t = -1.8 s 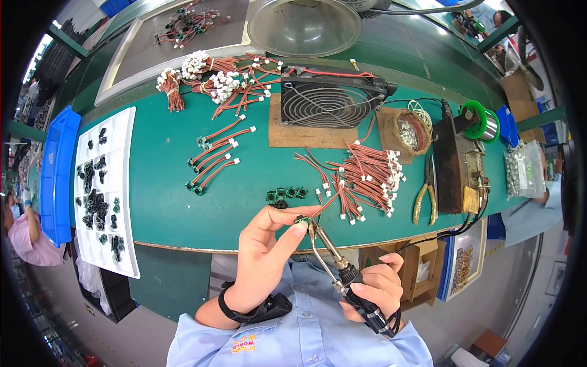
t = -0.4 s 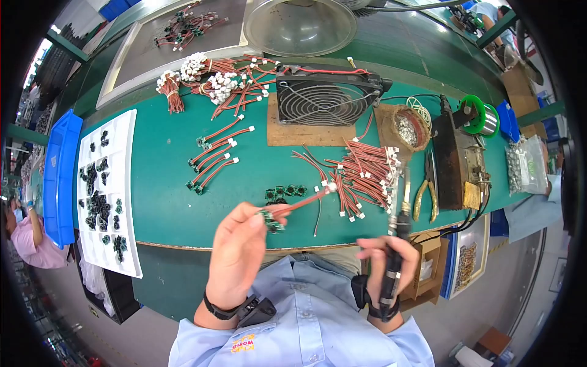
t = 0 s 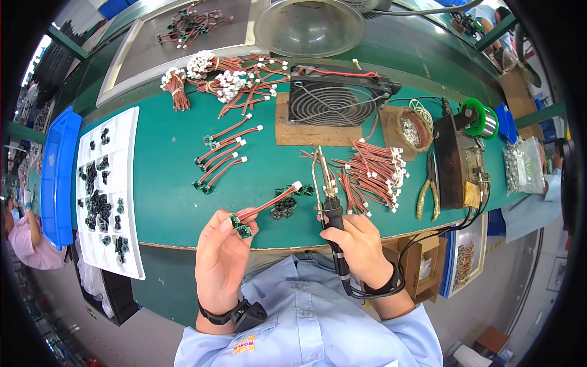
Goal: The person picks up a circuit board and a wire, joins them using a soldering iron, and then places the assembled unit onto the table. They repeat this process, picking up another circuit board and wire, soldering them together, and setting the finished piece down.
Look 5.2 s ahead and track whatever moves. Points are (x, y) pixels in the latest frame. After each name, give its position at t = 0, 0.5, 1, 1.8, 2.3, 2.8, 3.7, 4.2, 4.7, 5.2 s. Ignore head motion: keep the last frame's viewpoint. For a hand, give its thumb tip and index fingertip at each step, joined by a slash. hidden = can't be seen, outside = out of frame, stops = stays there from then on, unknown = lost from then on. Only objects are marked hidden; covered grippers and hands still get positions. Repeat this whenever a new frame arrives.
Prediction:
black soldering iron with solder feeder: (333, 216) (383, 212) (369, 227) (380, 230) (373, 229) (366, 235) (364, 239) stops
small green circuit board with red lead: (241, 227) (251, 244) (280, 253) (329, 265) (326, 260) (320, 262) stops
red wire with white connector: (320, 217) (348, 219) (353, 257) (377, 264) (378, 264) (379, 265) (387, 268) stops
left hand: (223, 222)/(232, 220) (244, 248)/(242, 236) (316, 263)/(326, 248) (320, 268)/(323, 252) (316, 260)/(327, 243) (311, 257)/(322, 247) (313, 257)/(317, 248) stops
right hand: (333, 238)/(328, 229) (337, 231)/(369, 226) (339, 257)/(357, 248) (346, 268)/(377, 247) (339, 272)/(371, 250) (331, 276)/(366, 251) (333, 281)/(365, 257) (333, 279)/(363, 254) stops

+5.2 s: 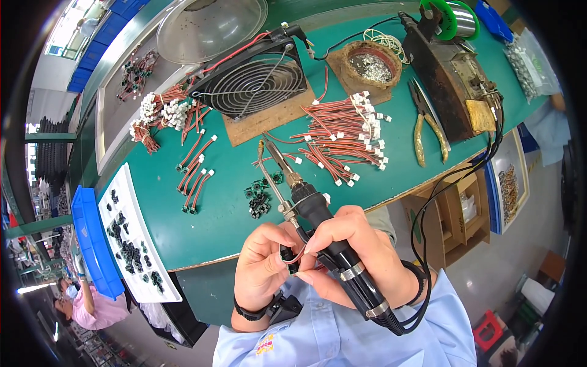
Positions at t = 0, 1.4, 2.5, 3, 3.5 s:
black soldering iron with solder feeder: (324, 225) (330, 221) (353, 260) stops
small green circuit board with red lead: (289, 260) (290, 259) (259, 215) stops
red wire with white connector: (316, 267) (321, 266) (252, 193) stops
left hand: (278, 255)/(286, 241) (280, 259)/(291, 251) (258, 220)/(252, 217) (263, 223)/(255, 218) (262, 223)/(255, 219)
right hand: (309, 271)/(314, 243) (316, 274)/(320, 246) (353, 288)/(353, 271) (356, 289)/(351, 273) (356, 288)/(355, 270)

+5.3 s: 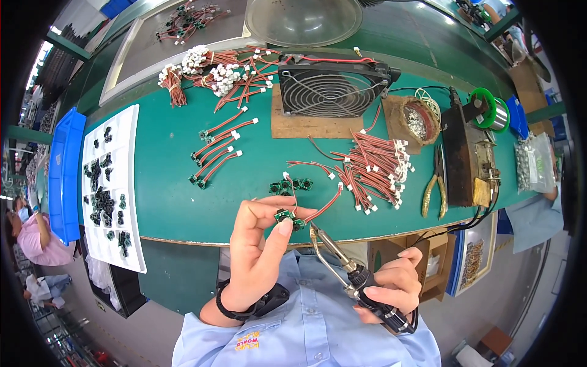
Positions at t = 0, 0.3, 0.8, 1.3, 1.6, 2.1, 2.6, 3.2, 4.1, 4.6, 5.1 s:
black soldering iron with solder feeder: (361, 281) (359, 282) (359, 282) (359, 284) (428, 235) (389, 203) (392, 194) (370, 220) (404, 226) (396, 226) (385, 230)
small green circuit board with red lead: (289, 219) (290, 220) (291, 220) (292, 220) (287, 223) (190, 201) (189, 185) stops
red wire with white connector: (293, 192) (294, 192) (295, 194) (296, 192) (301, 198) (209, 179) (211, 175) stops
small green circuit board: hidden hidden hidden hidden hidden hidden (279, 199) (279, 199) (280, 200) (280, 201) (328, 256)
red wire with white connector: hidden hidden hidden hidden hidden hidden hidden (338, 210) (380, 240) (368, 240) (351, 260)
right hand: (352, 305)/(364, 292) (347, 306)/(359, 291) (347, 309)/(361, 291) (350, 307)/(359, 296) (405, 241)/(430, 223) (372, 203)/(384, 193) (370, 197)/(383, 188) (352, 229)/(357, 218) (361, 244)/(390, 235) (358, 244)/(389, 228) (346, 261)/(379, 237)

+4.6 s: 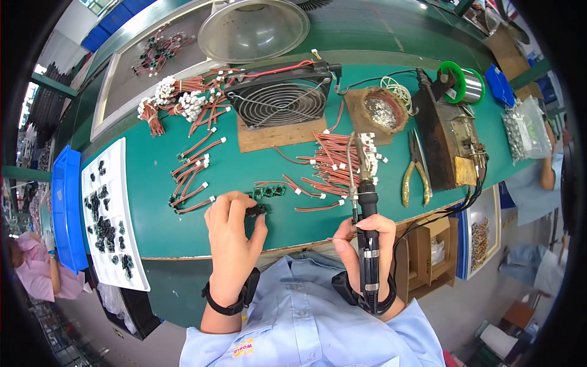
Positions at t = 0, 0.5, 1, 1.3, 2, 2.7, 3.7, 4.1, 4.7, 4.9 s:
black soldering iron with solder feeder: (369, 220) (355, 226) (348, 231) (345, 232) (338, 234) (336, 232) (337, 231) (334, 231) stops
small green circuit board: (256, 210) (303, 258) (297, 274) (293, 275) (290, 269) (292, 270) (294, 269) (294, 269) stops
red wire with white connector: (341, 238) (323, 259) (314, 273) (310, 275) (308, 274) (316, 273) (321, 269) stops
left hand: (260, 219)/(252, 206) (303, 264)/(306, 247) (290, 273)/(292, 252) (284, 272)/(292, 256) (280, 266)/(290, 255) (282, 266)/(293, 253) (284, 264)/(293, 252) (285, 264)/(295, 252) (287, 269)/(291, 257) (286, 272)/(290, 258)
right hand: (333, 243)/(360, 223) (320, 261)/(347, 234) (312, 274)/(341, 248) (308, 278)/(337, 261) (298, 276)/(328, 264) (299, 278)/(327, 260) (300, 277)/(330, 254) (301, 278)/(327, 251) (306, 276)/(326, 249) (308, 278)/(327, 251)

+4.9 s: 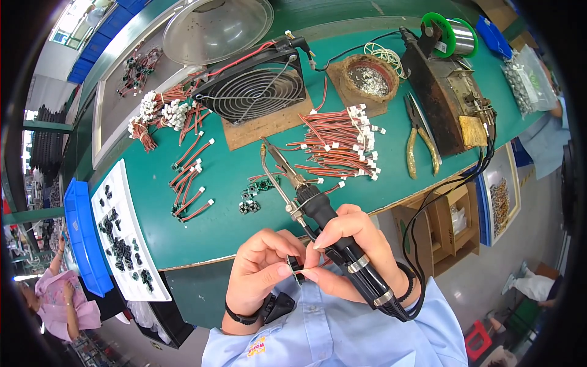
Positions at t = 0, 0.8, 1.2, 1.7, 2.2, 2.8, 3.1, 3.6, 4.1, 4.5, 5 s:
black soldering iron with solder feeder: (327, 220) (335, 220) (366, 202) (348, 259) (346, 259) (345, 259) (345, 262) (353, 265) (410, 162) (331, 195) (356, 204)
small green circuit board: (294, 269) (298, 271) (296, 246) (270, 218) (271, 219) (271, 219) (269, 219) (271, 218) (260, 237) (225, 236) (280, 248)
red wire with white connector: (324, 263) (325, 262) (320, 227) (288, 191) (288, 193) (288, 193) (287, 191) (284, 190) (286, 211) (232, 205) (285, 237)
red wire with white connector: (307, 198) (307, 198) (307, 198) (307, 198) (307, 198) (307, 198) (307, 198) (307, 198) (307, 198) (307, 198) (313, 231)
left hand: (285, 269)/(288, 253) (287, 273)/(284, 259) (291, 249)/(282, 241) (267, 219)/(258, 217) (271, 221)/(260, 219) (271, 222)/(261, 220) (269, 220)/(258, 220) (268, 220)/(258, 219) (248, 235)/(242, 231) (221, 238)/(215, 236) (273, 249)/(269, 238)
right hand: (310, 272)/(321, 243) (314, 271)/(325, 243) (323, 251)/(347, 212) (345, 288)/(346, 267) (347, 288)/(345, 268) (343, 288)/(346, 266) (344, 288)/(346, 269) (352, 289)/(355, 268) (397, 150)/(405, 125) (332, 212)/(323, 200) (330, 229)/(340, 216)

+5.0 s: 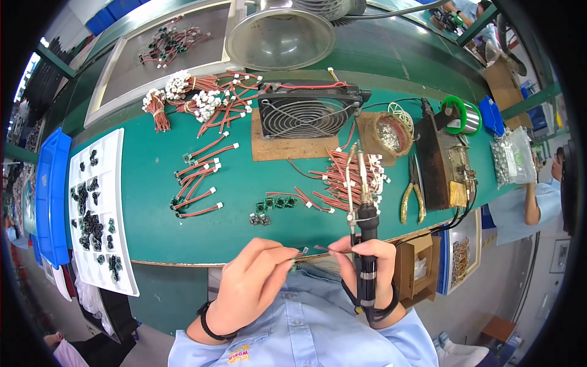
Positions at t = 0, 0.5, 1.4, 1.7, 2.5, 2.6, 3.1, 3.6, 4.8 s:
black soldering iron with solder feeder: (368, 234) (360, 241) (359, 237) (353, 240) (344, 242) stops
red wire with white connector: (302, 253) (299, 240) (313, 264) stops
red wire with white connector: (334, 250) (332, 271) (328, 272) (324, 276) (327, 276) stops
left hand: (286, 263)/(288, 251) (298, 269)/(307, 260) (291, 268)/(287, 249) (285, 266)/(292, 249) (290, 256)/(296, 244) (291, 257)/(296, 244) (288, 259)/(298, 247) (290, 259)/(300, 246) (291, 263)/(301, 252)
right hand: (337, 252)/(357, 242) (338, 266)/(352, 247) (328, 270)/(355, 239) (319, 277)/(347, 249) (308, 279)/(337, 258) (308, 278)/(338, 258) (310, 278)/(335, 255) (312, 278)/(339, 253) (314, 282)/(338, 252)

